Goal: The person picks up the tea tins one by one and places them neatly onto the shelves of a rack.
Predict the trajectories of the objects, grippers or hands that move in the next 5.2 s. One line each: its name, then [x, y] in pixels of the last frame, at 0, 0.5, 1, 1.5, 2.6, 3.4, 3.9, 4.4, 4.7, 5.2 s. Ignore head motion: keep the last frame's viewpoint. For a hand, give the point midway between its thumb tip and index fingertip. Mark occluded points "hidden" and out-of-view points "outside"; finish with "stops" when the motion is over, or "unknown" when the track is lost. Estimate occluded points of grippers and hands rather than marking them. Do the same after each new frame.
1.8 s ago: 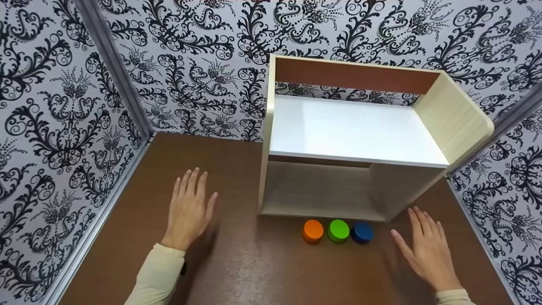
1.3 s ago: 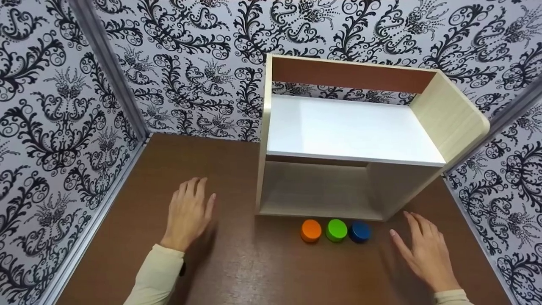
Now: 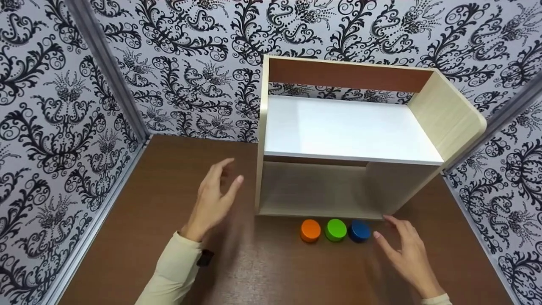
left hand: [240, 171] [249, 135] [264, 109] [271, 103] stops
right hand: [381, 228] [367, 234] [354, 238] [350, 241] [362, 237] [374, 231] [366, 232] [361, 230] stops

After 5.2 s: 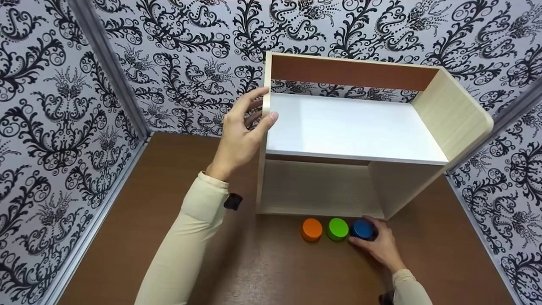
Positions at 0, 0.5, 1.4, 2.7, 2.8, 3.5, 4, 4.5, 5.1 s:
blue round tea tin: [362, 230] [363, 229] [365, 230] [369, 226] [369, 224] [369, 216] [372, 209] [374, 199] [371, 189]
right hand: [359, 229] [359, 230] [360, 229] [363, 225] [362, 224] [362, 217] [365, 210] [366, 201] [362, 191]

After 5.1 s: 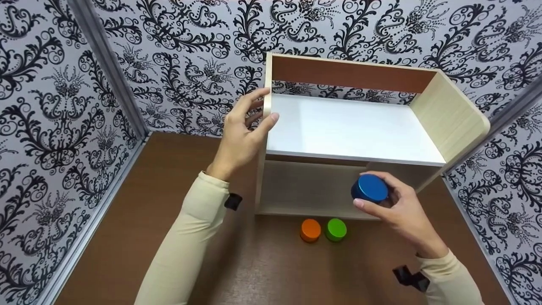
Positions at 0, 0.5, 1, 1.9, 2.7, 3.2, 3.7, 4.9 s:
blue round tea tin: [370, 190] [366, 177] [362, 163] [358, 144] [341, 131] [328, 126] [317, 125] [308, 126]
right hand: [361, 192] [357, 180] [353, 165] [348, 146] [331, 134] [319, 129] [308, 128] [299, 128]

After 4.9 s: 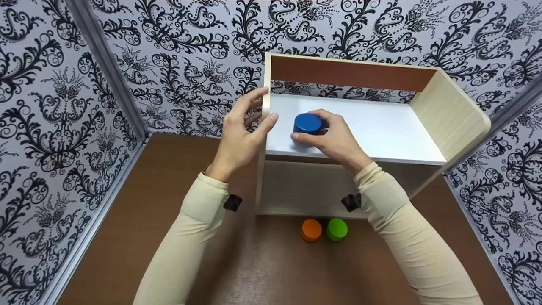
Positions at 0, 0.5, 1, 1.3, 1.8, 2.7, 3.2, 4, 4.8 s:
right hand: [299, 128] [297, 130] [296, 131] [297, 132] [297, 132] [302, 130] [320, 133] [342, 165] [344, 204]

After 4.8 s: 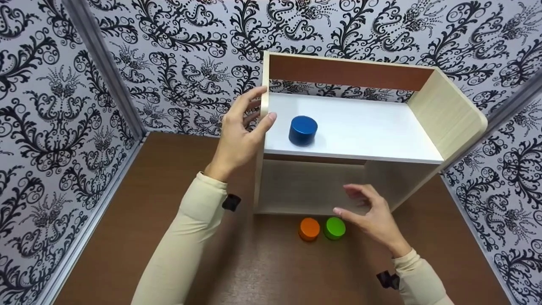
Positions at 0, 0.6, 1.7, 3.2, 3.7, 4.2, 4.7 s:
right hand: [342, 203] [339, 221] [329, 226] [326, 230] stops

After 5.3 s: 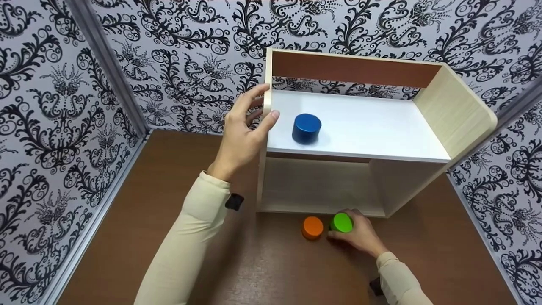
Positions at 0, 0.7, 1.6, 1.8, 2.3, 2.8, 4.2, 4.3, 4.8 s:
green round tea tin: [341, 223] [344, 219] [345, 216] [346, 214] [350, 209] [355, 200] [368, 166] [369, 163] [368, 149]
right hand: [335, 227] [335, 225] [335, 223] [336, 221] [339, 216] [343, 208] [353, 173] [353, 171] [353, 154]

